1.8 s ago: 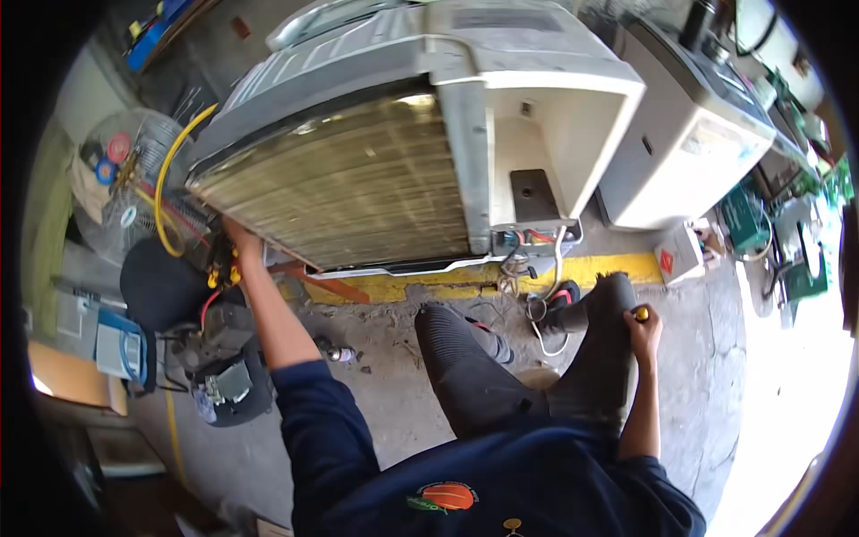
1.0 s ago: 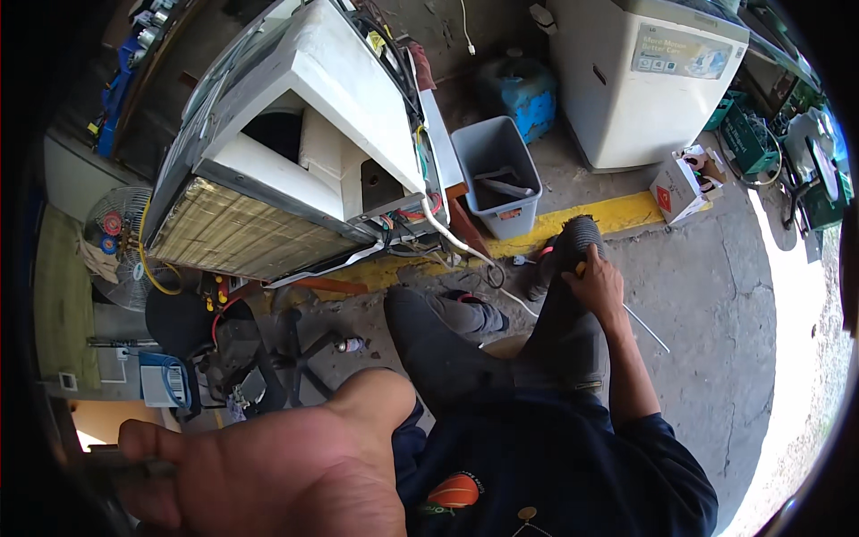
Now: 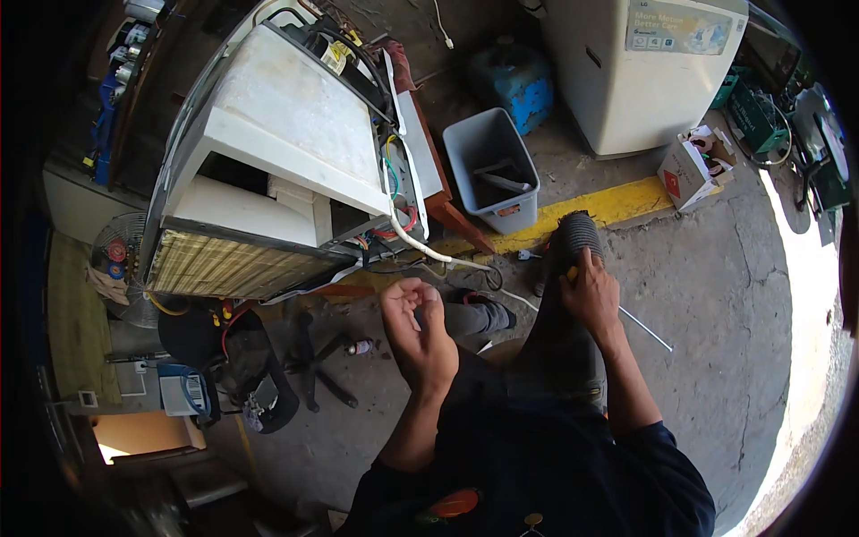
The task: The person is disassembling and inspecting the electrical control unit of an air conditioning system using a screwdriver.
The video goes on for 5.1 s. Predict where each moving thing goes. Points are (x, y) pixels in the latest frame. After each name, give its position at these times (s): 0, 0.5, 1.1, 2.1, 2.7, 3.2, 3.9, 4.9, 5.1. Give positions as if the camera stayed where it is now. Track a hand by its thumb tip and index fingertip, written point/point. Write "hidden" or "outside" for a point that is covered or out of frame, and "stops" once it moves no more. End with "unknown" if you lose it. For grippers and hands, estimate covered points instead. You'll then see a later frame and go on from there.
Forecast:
yellow and black screwdriver: (576, 275) (584, 290) (598, 295) (586, 273) (473, 98) (372, 90) (534, 128) (581, 101) (633, 120)
left hand: (428, 299)/(417, 288) (387, 268)/(404, 263) (390, 279)/(402, 273) (407, 237)/(429, 236) (407, 234)/(430, 233) (405, 236)/(429, 236) (413, 241)/(431, 229) (419, 237)/(437, 237) (423, 237)/(442, 235)
right hand: (569, 277)/(584, 265) (581, 281)/(587, 274) (589, 281)/(594, 279) (583, 271)/(589, 267) (474, 83)/(528, 38) (355, 105)/(355, 52) (562, 103)/(581, 108) (618, 68)/(631, 69) (652, 74)/(665, 73)

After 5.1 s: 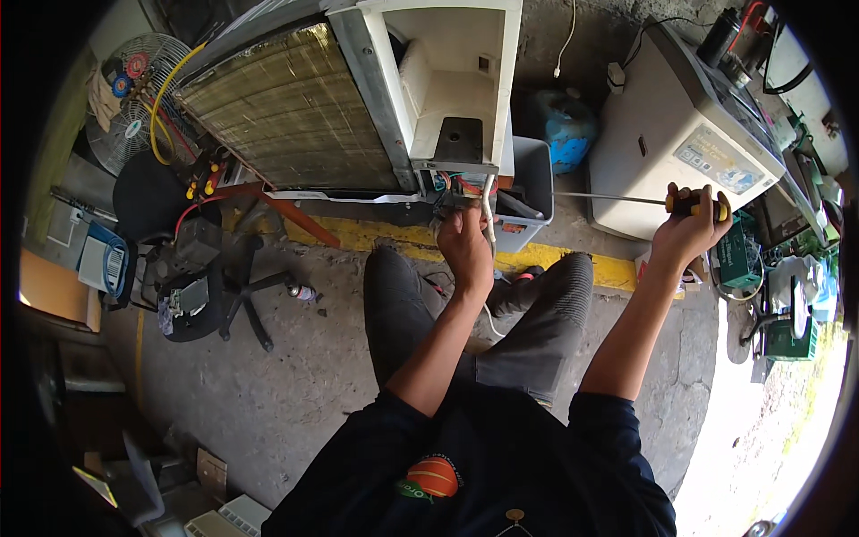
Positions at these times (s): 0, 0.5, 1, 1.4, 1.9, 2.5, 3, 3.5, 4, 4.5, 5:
yellow and black screwdriver: (674, 204) (540, 206) (518, 208) (519, 208) (539, 173) (537, 145) (538, 147) (528, 153) (528, 146) (526, 140) (519, 204)
grey metal control box with wiring: (458, 158) (461, 158) (467, 156) (473, 151) (471, 151) (460, 173) (461, 176) (449, 190) (455, 192) (453, 201) (441, 211)
left hand: (472, 207)/(487, 214) (433, 218)/(443, 226) (457, 153)/(465, 173) (446, 138)/(444, 180) (447, 141)/(425, 186) (445, 183)/(449, 201) (425, 167)/(449, 183) (417, 184)/(437, 193) (442, 177)/(459, 184) (439, 196)/(457, 196) (414, 176)/(435, 186)
right hand: (703, 183)/(709, 186) (518, 182)/(518, 193) (493, 195)/(496, 192) (491, 199)/(493, 189) (503, 156)/(515, 161) (493, 142)/(524, 150) (491, 146)/(521, 159) (493, 161)/(521, 159) (492, 155)/(521, 150) (487, 158)/(516, 152) (495, 182)/(500, 225)

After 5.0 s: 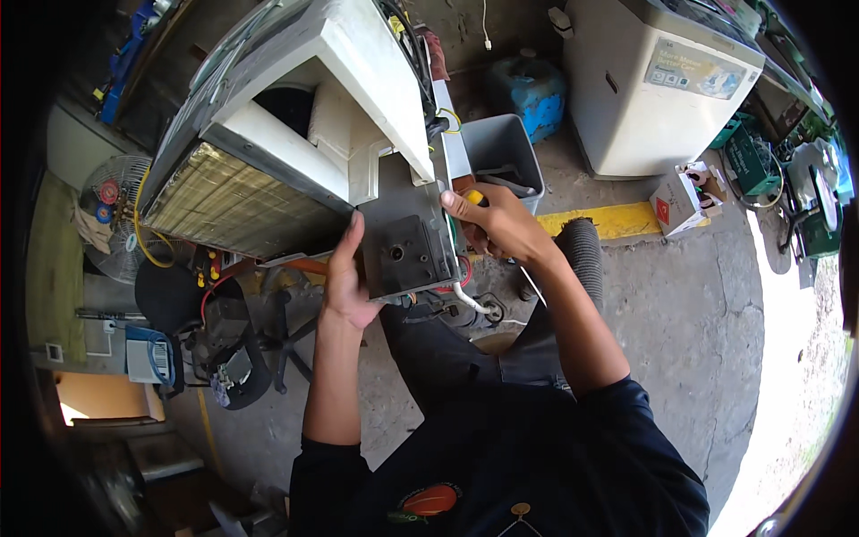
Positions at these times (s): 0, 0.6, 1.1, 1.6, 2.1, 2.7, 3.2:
yellow and black screwdriver: (478, 203) (493, 191) (578, 163) (575, 225) (580, 219) (587, 214) (602, 196)
grey metal control box with wiring: (408, 235) (438, 238) (542, 203) (511, 226) (517, 232) (514, 235) (509, 234)
left hand: (364, 216)/(392, 214) (400, 222)/(426, 209) (527, 213)/(539, 197) (479, 211)/(502, 201) (528, 225)/(488, 203) (531, 262)/(488, 228) (524, 268)/(481, 231)
right hand: (440, 192)/(469, 228) (467, 194)/(480, 225) (559, 171)/(552, 179) (555, 230)/(565, 213) (566, 226)/(563, 212) (571, 216)/(571, 200) (589, 210)/(592, 179)

